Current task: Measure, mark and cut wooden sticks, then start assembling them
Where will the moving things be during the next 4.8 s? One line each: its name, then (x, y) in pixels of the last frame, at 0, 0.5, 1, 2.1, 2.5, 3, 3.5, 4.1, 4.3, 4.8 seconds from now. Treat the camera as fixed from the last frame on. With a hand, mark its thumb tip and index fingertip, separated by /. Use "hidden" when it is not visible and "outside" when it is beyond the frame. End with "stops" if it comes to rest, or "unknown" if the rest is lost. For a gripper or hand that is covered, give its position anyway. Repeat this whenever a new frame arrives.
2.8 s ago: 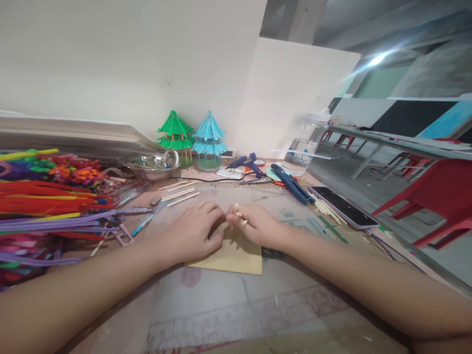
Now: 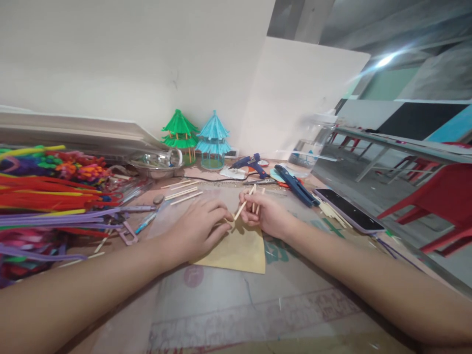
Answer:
bunch of short wooden sticks: (251, 202) (249, 203) (247, 205) (250, 201) (250, 201) (251, 201) (242, 215) (243, 227) (245, 205) (245, 223)
left hand: (229, 226)/(230, 228) (236, 228)/(232, 233) (229, 226)/(226, 231) (229, 221)/(226, 221) (225, 221)/(225, 225) (218, 222)/(220, 227) (225, 229)/(224, 228) stops
right hand: (242, 198)/(241, 203) (243, 206)/(240, 206) (237, 204)/(237, 209) (241, 195)/(240, 206) (241, 196)/(241, 206) (241, 192)/(242, 207) (232, 215)/(239, 226) (232, 221)/(236, 231) (235, 213)/(238, 221) (233, 218)/(236, 228)

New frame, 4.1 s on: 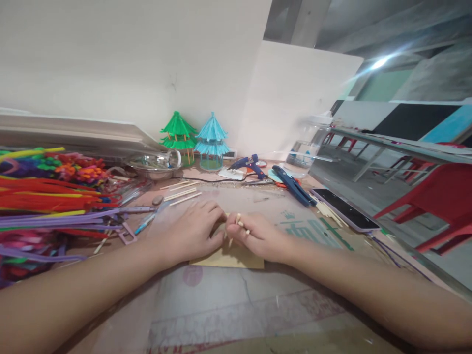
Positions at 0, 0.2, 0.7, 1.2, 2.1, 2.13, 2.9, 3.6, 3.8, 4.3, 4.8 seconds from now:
bunch of short wooden sticks: (241, 226) (243, 205) (243, 222) (240, 210) (243, 213) (241, 216) (240, 220) (244, 212) (236, 215) (240, 210) (244, 203)
right hand: (231, 221)/(234, 230) (233, 213)/(236, 221) (232, 218)/(235, 228) (233, 218)/(231, 224) (232, 214)/(233, 224) (231, 216)/(233, 225) (231, 218)/(232, 227) (231, 214)/(232, 224) (230, 220)/(229, 227) (233, 213)/(232, 218) (231, 201)/(235, 205)

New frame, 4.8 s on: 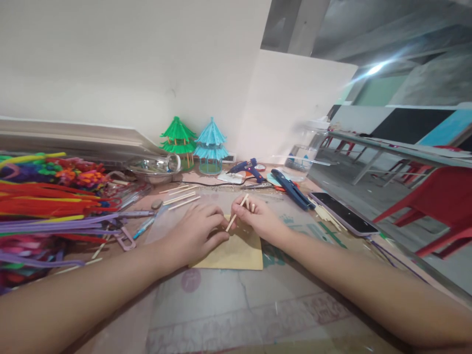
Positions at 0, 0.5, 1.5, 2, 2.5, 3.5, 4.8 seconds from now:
bunch of short wooden sticks: (243, 207) (243, 207) (241, 207) (240, 208) (237, 218) (236, 226) (242, 206)
left hand: (227, 234)/(224, 236) (229, 234)/(222, 237) (227, 229)/(225, 235) (217, 230)/(225, 232) stops
right hand: (229, 206)/(234, 210) (230, 206)/(235, 211) (227, 207)/(235, 212) (227, 207)/(235, 214) (228, 220)/(232, 229) (227, 221)/(231, 231) (232, 205)/(234, 210)

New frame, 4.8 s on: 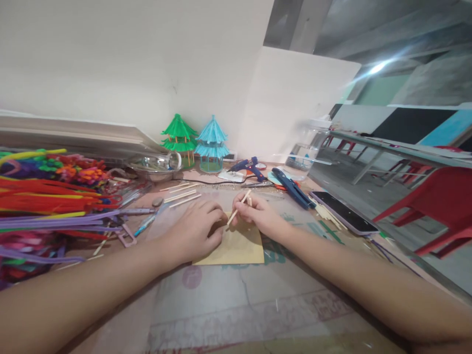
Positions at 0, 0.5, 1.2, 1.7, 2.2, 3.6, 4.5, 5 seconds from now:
bunch of short wooden sticks: (243, 204) (243, 204) (242, 204) (244, 206) (246, 208) (246, 220) (242, 226) (243, 219)
short wooden stick: (185, 201) (185, 201) (185, 201) (185, 201) (190, 202) (226, 217) (235, 217) (236, 217)
left hand: (220, 228)/(225, 229) (231, 228)/(225, 233) (228, 225)/(226, 233) (223, 222)/(225, 227) (193, 205)/(183, 210) (222, 219)/(219, 235) (226, 232)/(224, 231) (225, 232)/(223, 230)
right hand: (233, 203)/(235, 208) (234, 205)/(235, 210) (233, 204)/(236, 211) (233, 200)/(237, 214) (234, 199)/(237, 217) (233, 215)/(220, 204) (226, 225)/(226, 228) (229, 220)/(230, 228)

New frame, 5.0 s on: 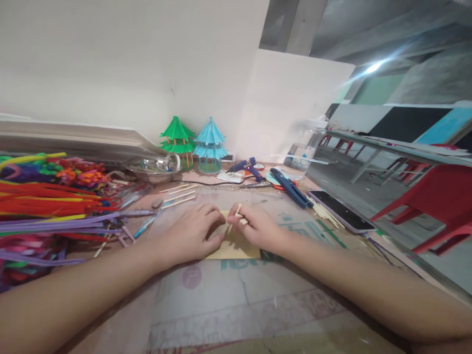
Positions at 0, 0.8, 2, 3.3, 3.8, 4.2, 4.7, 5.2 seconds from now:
bunch of short wooden sticks: (242, 219) (242, 221) (240, 218) (241, 207) (245, 209) (245, 212) (241, 213) (244, 205)
short wooden stick: (235, 217) (234, 218) (232, 217) (237, 204) (237, 208) (236, 211) (233, 213) (238, 204)
right hand: (228, 221)/(229, 228) (231, 216)/(231, 222) (230, 213)/(231, 222) (234, 210)/(230, 216) (234, 208)/(233, 218) (232, 209)/(233, 220) (230, 212)/(233, 222) (233, 205)/(232, 214)

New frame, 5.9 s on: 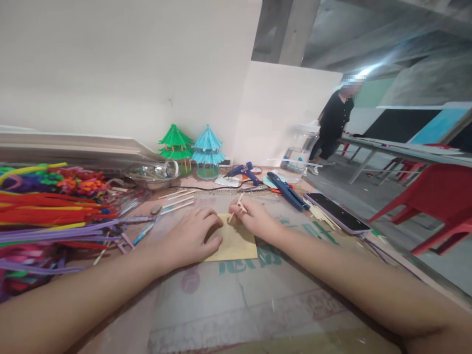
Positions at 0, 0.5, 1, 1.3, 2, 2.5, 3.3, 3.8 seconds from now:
bunch of short wooden sticks: (243, 208) (247, 208) (245, 204) (244, 205) (246, 204) (241, 215) (242, 219) (240, 232)
short wooden stick: (235, 208) (232, 214) (232, 213) (232, 213) (231, 213) (229, 210) (233, 218) (230, 232)
left hand: (220, 235)/(221, 231) (224, 232)/(225, 235) (225, 231)/(224, 236) (225, 231)/(223, 238) (224, 230)/(220, 235) (221, 225)/(215, 234) (222, 237)/(223, 234) (222, 236)/(221, 235)
right hand: (229, 209)/(232, 213) (231, 206)/(231, 213) (230, 207)/(232, 213) (229, 207)/(231, 214) (228, 207)/(233, 213) (231, 212)/(223, 207) (225, 220)/(231, 226) (224, 226)/(229, 234)

